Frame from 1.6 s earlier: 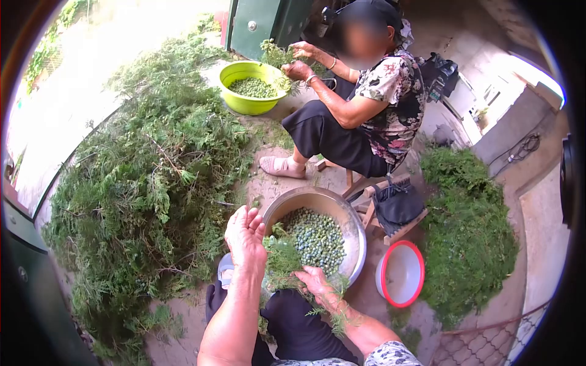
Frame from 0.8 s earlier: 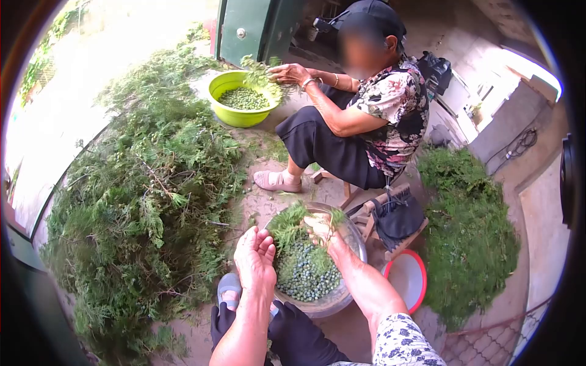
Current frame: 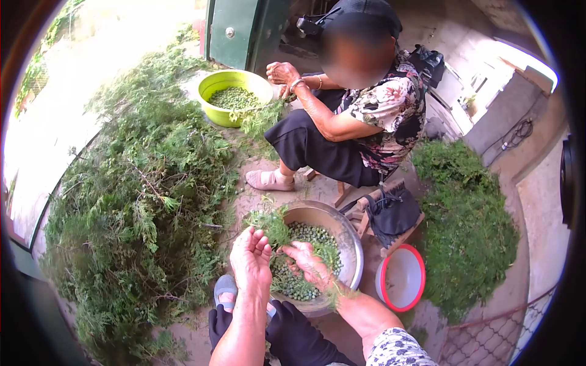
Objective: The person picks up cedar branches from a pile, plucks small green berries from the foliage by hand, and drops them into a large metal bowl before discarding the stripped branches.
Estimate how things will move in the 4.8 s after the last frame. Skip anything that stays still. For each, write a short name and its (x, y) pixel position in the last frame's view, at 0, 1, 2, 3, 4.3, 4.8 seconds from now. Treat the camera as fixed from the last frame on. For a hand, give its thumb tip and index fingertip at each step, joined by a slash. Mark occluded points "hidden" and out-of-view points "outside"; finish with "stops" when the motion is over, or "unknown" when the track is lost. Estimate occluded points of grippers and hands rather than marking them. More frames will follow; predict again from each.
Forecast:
cedar branch with berries: (282, 240) (292, 217) (275, 235) (283, 199) (235, 229) (225, 227)
left hand: (246, 231)/(250, 229) (234, 233)/(236, 232) (224, 234)/(228, 232) (219, 233)/(223, 231) (243, 224)/(242, 223) (242, 218)/(236, 216)
right hand: (284, 247)/(280, 251) (304, 236)/(300, 236) (287, 238)/(290, 242) (298, 194)/(303, 200) (305, 163)/(308, 150) (235, 213)/(232, 214)

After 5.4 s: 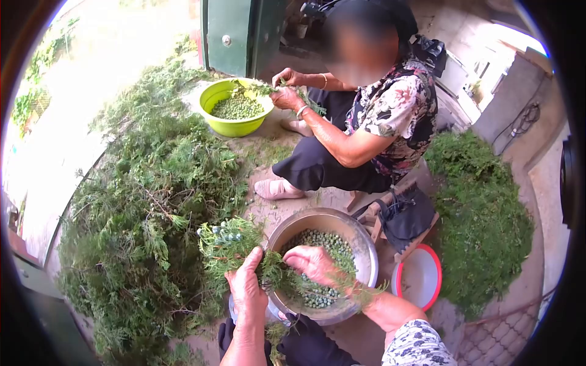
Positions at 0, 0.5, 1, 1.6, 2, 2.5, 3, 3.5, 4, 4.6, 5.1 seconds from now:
cedar branch with berries: (245, 254) (208, 279) (174, 285) (176, 280) (196, 292) (195, 299) (171, 304) (168, 305) (169, 323) (181, 332) (185, 330)
left hand: (256, 248)/(250, 244) (209, 280)/(196, 267) (176, 292)/(166, 279) (190, 290)/(183, 278) (180, 301)/(172, 290) (161, 314)/(160, 299) (157, 320)/(156, 310) (151, 318)/(152, 309) (165, 327)/(162, 321) (171, 330)/(172, 328) (174, 327)/(168, 319)
right hand: (288, 260)/(285, 258) (248, 300)/(243, 289) (254, 283)/(250, 277) (200, 291)/(201, 277) (217, 294)/(212, 282) (222, 288)/(214, 292) (189, 302)/(185, 305) (189, 305)/(185, 294) (192, 320)/(191, 306) (177, 330)/(175, 325) (183, 323)/(179, 317)

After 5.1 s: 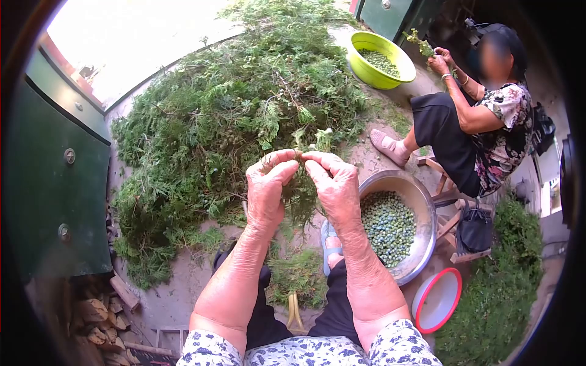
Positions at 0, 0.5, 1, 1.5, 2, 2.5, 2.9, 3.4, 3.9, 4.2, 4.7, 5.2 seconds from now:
handful of small green berries: hidden hidden hidden hidden hidden hidden hidden hidden (317, 172) (325, 183) (331, 172) (336, 160)
left hand: (295, 164)/(294, 154) (265, 149)/(266, 145) (278, 152)/(277, 150) (297, 162)/(293, 161) (292, 160)/(291, 159) (293, 163)/(292, 167) (286, 159)/(290, 161) (297, 160)/(293, 151) (295, 164)/(292, 155) (295, 164)/(293, 160) (303, 163)/(294, 151) (292, 158)/(291, 157)
right hand: (310, 164)/(308, 158) (323, 168)/(329, 168) (302, 167)/(309, 162) (306, 164)/(309, 160) (300, 167)/(300, 161) (301, 166)/(302, 153) (320, 154)/(317, 156) (303, 160)/(302, 154) (324, 152)/(308, 158) (319, 152)/(307, 146) (311, 154)/(311, 151) (341, 142)/(335, 141)

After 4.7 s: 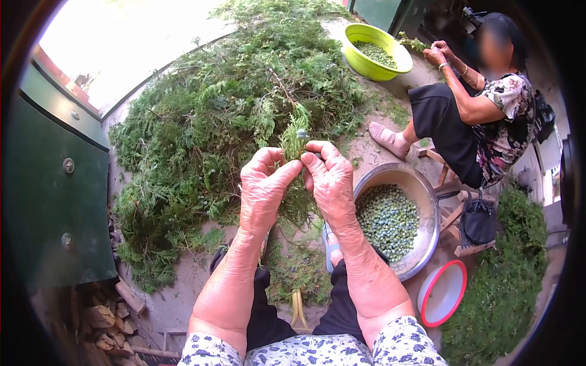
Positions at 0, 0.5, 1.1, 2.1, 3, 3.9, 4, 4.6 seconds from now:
cedar branch with berries: (295, 167) (294, 171) (295, 171) (295, 172) (289, 167) (285, 187) (290, 183) (289, 171)
handful of small green berries: (325, 171) (330, 159) (319, 159) hidden hidden hidden hidden (343, 153)
left hand: (296, 163)/(286, 151) (285, 159)/(284, 157) (284, 163)/(288, 160) (287, 158)/(286, 161) (297, 166)/(297, 156) (300, 170)/(297, 168) (297, 173)/(294, 169) (271, 145)/(271, 146)
right hand: (304, 154)/(304, 150) (335, 139)/(328, 139) (303, 160)/(299, 148) (297, 160)/(297, 154) (305, 154)/(303, 140) (297, 157)/(299, 152) (303, 149)/(296, 156) (356, 133)/(340, 132)

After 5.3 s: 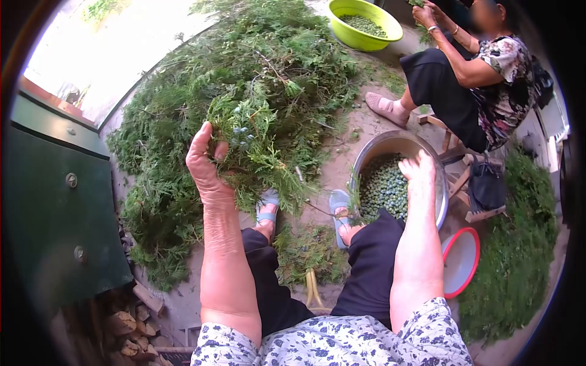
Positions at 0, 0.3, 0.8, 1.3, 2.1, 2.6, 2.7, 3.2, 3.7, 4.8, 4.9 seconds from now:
cedar branch with berries: (255, 154) (257, 147) (275, 147) (285, 135) (278, 130) (286, 133) (287, 132) (290, 132) (282, 140) (297, 120) (306, 121)
left hand: (204, 122)/(211, 132) (213, 126)/(224, 126) (232, 124)/(241, 122) (254, 127)/(244, 124) (282, 131)/(284, 126) (291, 140)/(292, 137) (279, 133)/(283, 131) (302, 138)/(301, 132) (246, 130)/(260, 145) (282, 134)/(240, 117) (263, 130)/(206, 108)
right hand: (421, 150)/(414, 154) (350, 118)/(339, 120) (290, 156)/(283, 146) (300, 154)/(297, 142) (315, 139)/(322, 119) (331, 118)/(325, 115) (356, 105)/(350, 103) (324, 125)/(317, 120) (306, 140)/(302, 139) (321, 125)/(319, 131) (324, 123)/(323, 129)

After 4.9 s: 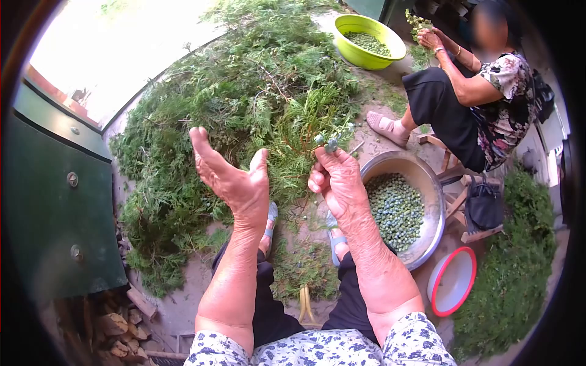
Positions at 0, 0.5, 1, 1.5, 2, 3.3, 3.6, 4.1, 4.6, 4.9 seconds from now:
cedar branch with berries: (304, 145) (296, 150) (301, 139) (287, 146) (282, 153) (284, 167) (292, 161) (288, 172) (291, 168) (283, 158)
left hand: (262, 152)/(207, 129) (327, 201)/(336, 195) (290, 160)/(278, 140) (294, 160)/(292, 152) (289, 161)/(288, 153) (291, 164)/(291, 152) (301, 169)/(301, 164) (295, 164)/(297, 155) (296, 164)/(299, 156) (289, 161)/(288, 153)
right hand: (321, 147)/(320, 153) (310, 156)/(310, 159) (310, 151)/(308, 159) (302, 156)/(300, 158) (291, 160)/(298, 149) (327, 136)/(321, 143) (301, 157)/(306, 149) (312, 149)/(303, 147) (311, 148)/(305, 152) (320, 148)/(318, 145)

